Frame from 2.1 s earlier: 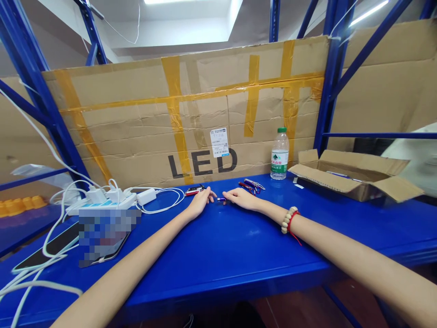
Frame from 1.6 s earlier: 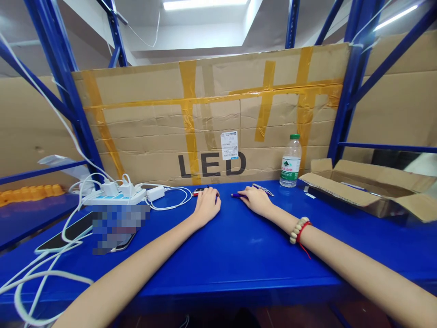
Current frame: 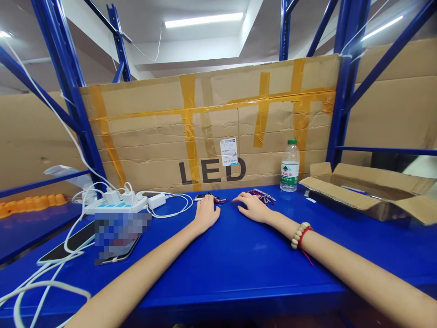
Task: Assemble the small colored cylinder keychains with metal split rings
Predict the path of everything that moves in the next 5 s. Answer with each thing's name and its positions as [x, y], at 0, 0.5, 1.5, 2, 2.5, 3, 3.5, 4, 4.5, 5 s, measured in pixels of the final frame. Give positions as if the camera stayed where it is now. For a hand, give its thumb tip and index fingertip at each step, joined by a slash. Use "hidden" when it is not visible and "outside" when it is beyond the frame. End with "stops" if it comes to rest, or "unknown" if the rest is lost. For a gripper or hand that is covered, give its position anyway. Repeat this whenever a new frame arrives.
red cylinder keychain: [216, 200] [226, 208] [231, 206] [234, 207] [233, 203] [234, 203] [237, 200] [237, 205] stops
left hand: [217, 206]/[217, 202] [224, 210]/[224, 207] [229, 208]/[226, 210] [226, 208]/[226, 210] [226, 208]/[226, 210] [225, 208]/[225, 210] [224, 201]/[224, 210] [215, 192]/[224, 204] stops
right hand: [239, 207]/[232, 203] [233, 210]/[229, 211] [236, 210]/[235, 209] [232, 211]/[239, 213] [234, 205]/[228, 200] [233, 204]/[230, 202] [234, 201]/[231, 203] [232, 208]/[231, 209] stops

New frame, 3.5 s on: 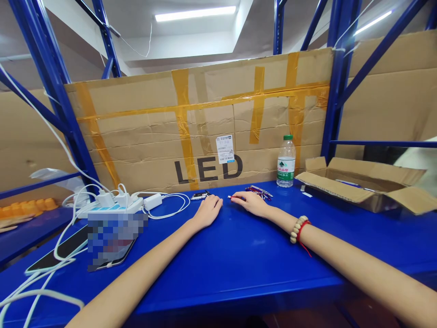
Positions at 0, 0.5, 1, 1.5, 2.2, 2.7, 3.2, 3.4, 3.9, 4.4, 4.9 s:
left hand: [221, 200]/[222, 208] [212, 190]/[221, 202] [213, 191]/[222, 203] stops
right hand: [231, 199]/[229, 201] [230, 206]/[228, 207] stops

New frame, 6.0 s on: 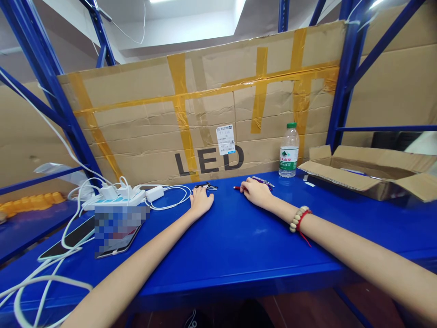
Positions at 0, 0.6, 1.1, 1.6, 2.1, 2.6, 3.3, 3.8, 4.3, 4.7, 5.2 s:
red cylinder keychain: [238, 189] [251, 180] hidden hidden hidden hidden hidden hidden hidden hidden hidden
silver cylinder keychain: hidden hidden hidden hidden [215, 188] [222, 195] [223, 196] stops
left hand: [211, 194]/[208, 188] [211, 194]/[205, 188] [210, 194]/[201, 187] [211, 195]/[204, 186] [214, 194]/[214, 190] [223, 196]/[226, 199] stops
right hand: [245, 190]/[241, 193] [253, 187]/[252, 188] [240, 192]/[237, 192] [239, 194]/[234, 193] [232, 185]/[229, 191] [234, 203]/[226, 203] [231, 195]/[227, 199] [229, 186]/[241, 195] [230, 186]/[238, 196] [229, 186]/[236, 196] [231, 186]/[232, 197]

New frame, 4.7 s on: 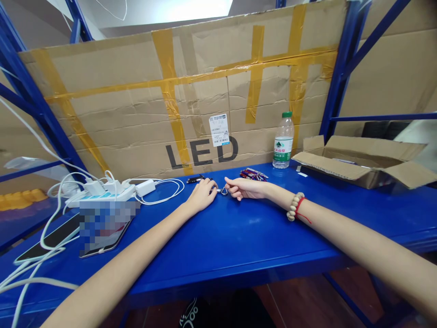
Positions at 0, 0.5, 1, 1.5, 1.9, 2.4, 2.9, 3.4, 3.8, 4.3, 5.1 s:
right hand: [223, 178]/[229, 188] [224, 178]/[226, 189] [229, 169]/[230, 186] [224, 179]/[220, 192] [222, 183]/[218, 196] [224, 175]/[235, 180] [222, 192]/[222, 188] [225, 192]/[222, 190] [225, 192]/[222, 190] [225, 191]/[222, 190] [221, 193]/[223, 193]

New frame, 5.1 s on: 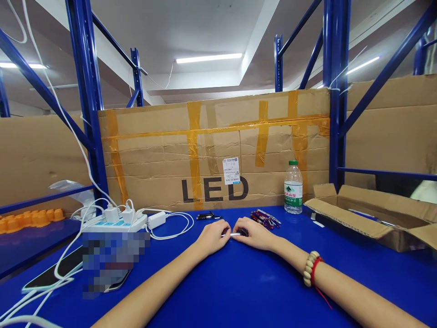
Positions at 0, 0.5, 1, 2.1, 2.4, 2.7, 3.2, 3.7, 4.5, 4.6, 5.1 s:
silver cylinder keychain: [233, 235] [236, 236] [236, 232] [237, 231] [237, 229] [237, 229] [238, 225] [238, 229] stops
left hand: [228, 231]/[231, 235] [233, 235]/[233, 235] [234, 230]/[235, 231] [214, 213]/[219, 216] [209, 211]/[217, 214] [212, 212]/[219, 216] [212, 212]/[219, 217] [213, 213]/[220, 217] stops
right hand: [233, 236]/[234, 235] [236, 238]/[240, 239] [233, 236]/[237, 238] [233, 236]/[232, 233] [233, 232]/[231, 231] [232, 234]/[229, 231] [234, 228]/[230, 227] [233, 233]/[231, 235] [233, 232]/[231, 236] [233, 231]/[231, 234] [232, 233]/[235, 238]

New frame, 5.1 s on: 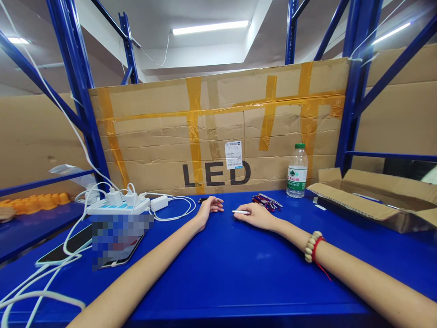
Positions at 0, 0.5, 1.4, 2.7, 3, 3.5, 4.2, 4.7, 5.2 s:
silver cylinder keychain: [241, 211] [238, 210] [250, 203] hidden hidden hidden hidden hidden hidden
black cylinder keychain: hidden hidden [212, 202] [231, 211] [234, 207] [238, 211] stops
left hand: [215, 197]/[223, 202] [218, 209]/[218, 201] [211, 206]/[209, 207] [231, 211]/[228, 211] [227, 203]/[226, 203] [210, 192]/[221, 196] [215, 194]/[226, 202] stops
right hand: [234, 215]/[237, 220] [239, 212]/[237, 211] [256, 207]/[248, 205] [233, 214]/[229, 214] [237, 206]/[234, 213] [234, 212]/[231, 213] [233, 211]/[234, 215] stops

